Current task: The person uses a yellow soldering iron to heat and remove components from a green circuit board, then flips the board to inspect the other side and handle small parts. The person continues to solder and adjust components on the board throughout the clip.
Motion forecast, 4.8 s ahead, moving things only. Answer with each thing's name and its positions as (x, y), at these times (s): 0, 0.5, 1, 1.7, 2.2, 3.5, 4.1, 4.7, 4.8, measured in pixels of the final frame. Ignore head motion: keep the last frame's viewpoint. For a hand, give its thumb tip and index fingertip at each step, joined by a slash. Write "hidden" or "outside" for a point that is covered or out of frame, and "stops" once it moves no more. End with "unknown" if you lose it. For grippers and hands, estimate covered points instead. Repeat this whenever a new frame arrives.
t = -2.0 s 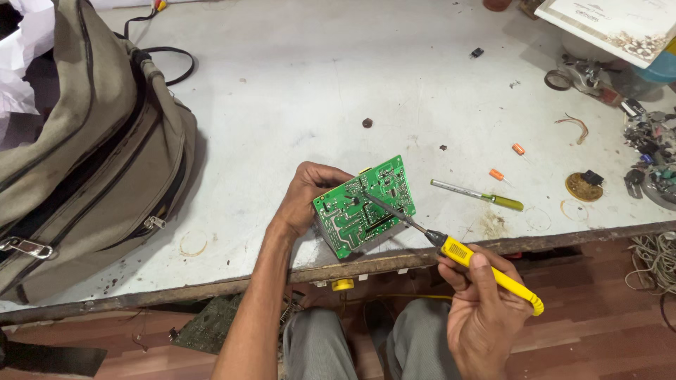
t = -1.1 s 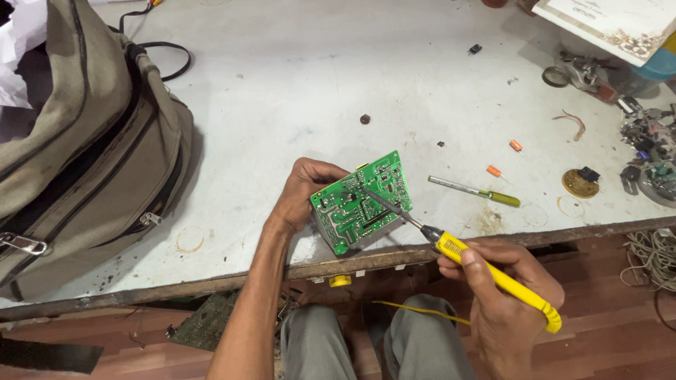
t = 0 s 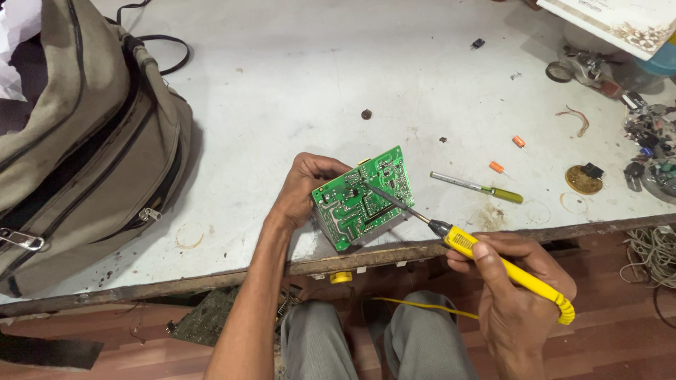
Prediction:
yellow soldering iron: (461, 241) (460, 241) (465, 228) stops
right hand: (481, 244)/(479, 244) (479, 244)/(477, 244) (488, 227)/(483, 226) stops

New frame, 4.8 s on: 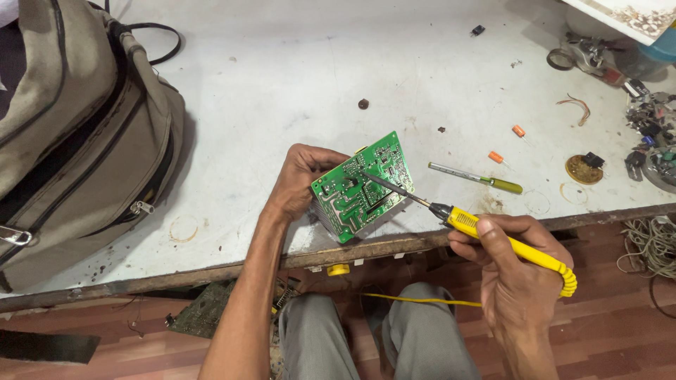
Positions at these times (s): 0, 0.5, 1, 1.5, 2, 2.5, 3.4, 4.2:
green circuit board with yellow component side: (363, 187) (362, 187) (363, 186) (364, 186) (364, 186) (364, 186) (364, 193) (376, 205)
yellow soldering iron: (464, 222) (463, 222) (463, 224) (465, 223) (466, 222) (466, 223) (485, 231) (489, 221)
right hand: (486, 222)/(484, 220) (486, 222)/(483, 221) (487, 225)/(485, 224) (487, 224)/(485, 224) (489, 221)/(487, 222) (488, 222)/(486, 224) (513, 232)/(507, 231) (500, 255)/(504, 216)

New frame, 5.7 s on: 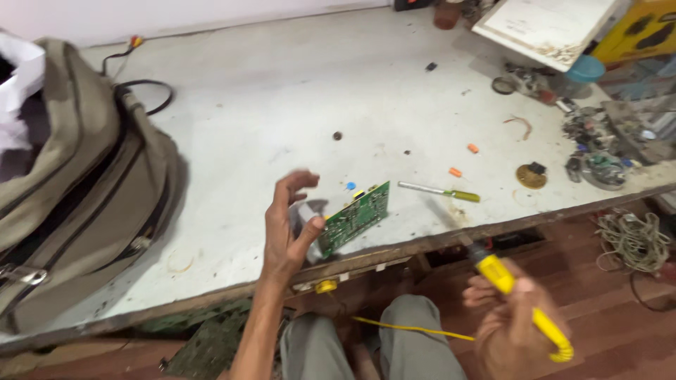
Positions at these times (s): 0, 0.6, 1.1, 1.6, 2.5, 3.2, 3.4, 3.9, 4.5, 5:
yellow soldering iron: (494, 271) (577, 192) (441, 266) (414, 259) (412, 258) (415, 258) (414, 257) (415, 258) (428, 247) (428, 247)
left hand: (321, 220)/(309, 179) (327, 203)/(317, 191) (297, 183)/(305, 212) (299, 184)/(303, 218) (300, 185)/(303, 218) (302, 184)/(302, 216) (302, 183)/(302, 216) (302, 184)/(302, 218) (301, 185)/(300, 221) (302, 184)/(304, 215)
right hand: (528, 280)/(507, 264) (592, 185)/(579, 188) (467, 271)/(453, 255) (435, 263)/(425, 248) (432, 261)/(423, 246) (435, 261)/(425, 246) (434, 261)/(423, 247) (436, 260)/(424, 246) (451, 244)/(429, 241) (450, 245)/(427, 240)

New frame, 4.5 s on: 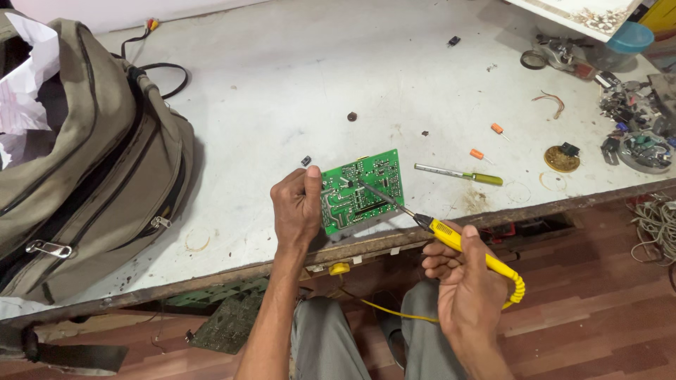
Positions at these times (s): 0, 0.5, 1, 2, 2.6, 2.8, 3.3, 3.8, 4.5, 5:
green circuit board with yellow component side: (360, 191) (360, 191) (360, 192) (354, 187) (359, 191) (373, 197) (402, 223) (405, 222) (402, 215) (400, 214)
yellow soldering iron: (446, 233) (445, 234) (446, 233) (436, 242) (437, 237) (486, 241) (533, 257) (520, 260) (514, 265) (515, 268)
left hand: (313, 168)/(314, 204) (314, 167)/(318, 198) (314, 168)/(317, 201) (302, 163)/(304, 204) (311, 167)/(312, 200) (354, 196)/(335, 183) (390, 270)/(383, 233) (396, 275)/(385, 225) (391, 237)/(398, 221) (386, 227)/(381, 183)
right hand: (471, 231)/(447, 227) (469, 233)/(445, 226) (467, 230)/(449, 230) (462, 247)/(446, 232) (463, 242)/(447, 226) (514, 251)/(498, 233) (563, 270)/(548, 252) (547, 273)/(531, 254) (541, 278)/(529, 259) (543, 279)/(530, 260)

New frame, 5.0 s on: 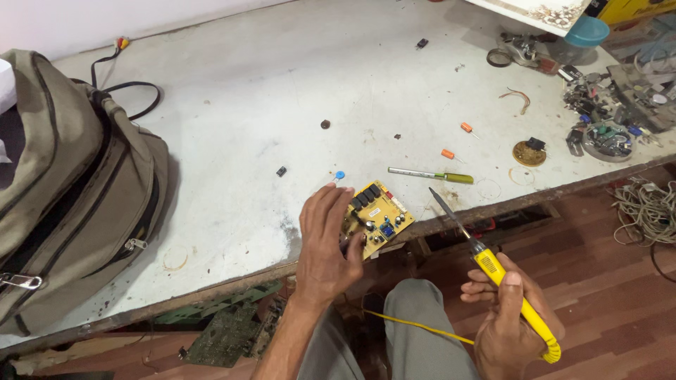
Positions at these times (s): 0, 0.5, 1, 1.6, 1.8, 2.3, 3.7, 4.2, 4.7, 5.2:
green circuit board with yellow component side: (372, 218) (373, 220) (375, 215) (347, 196) (348, 196) (363, 202) stops
yellow soldering iron: (488, 264) (487, 266) (488, 266) (444, 279) (439, 276) (444, 266) (442, 259) (445, 250) (443, 246) (446, 240)
left hand: (360, 232)/(350, 189) (355, 234)/(362, 214) (372, 224)/(372, 221) (332, 197)/(340, 190) (334, 194)/(342, 187) (337, 179)/(350, 189) (328, 169)/(341, 182) (332, 171)/(340, 179) (340, 172)/(351, 186) (340, 185)/(354, 190)
right hand: (514, 273)/(502, 255) (512, 275)/(501, 257) (514, 276)/(502, 260) (475, 292)/(458, 274) (467, 286)/(452, 269) (472, 276)/(457, 258) (468, 261)/(448, 250) (466, 249)/(445, 245) (460, 242)/(452, 244) (461, 233)/(453, 235)

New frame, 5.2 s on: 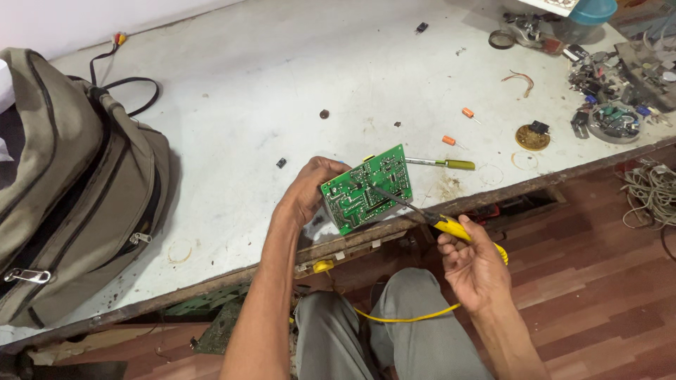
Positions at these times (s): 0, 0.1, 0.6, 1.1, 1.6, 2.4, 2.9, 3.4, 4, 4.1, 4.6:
green circuit board with yellow component side: (367, 189) (367, 189) (369, 185) (371, 175) stops
left hand: (342, 174)/(357, 179) (341, 164)/(356, 178) (341, 165)/(357, 176) (350, 166)/(360, 164) (346, 171)/(361, 164) (346, 170)/(361, 164) (346, 171)/(362, 166) (348, 174)/(362, 167) (354, 174)/(364, 166) (356, 173)/(365, 167) (363, 165)/(367, 163)

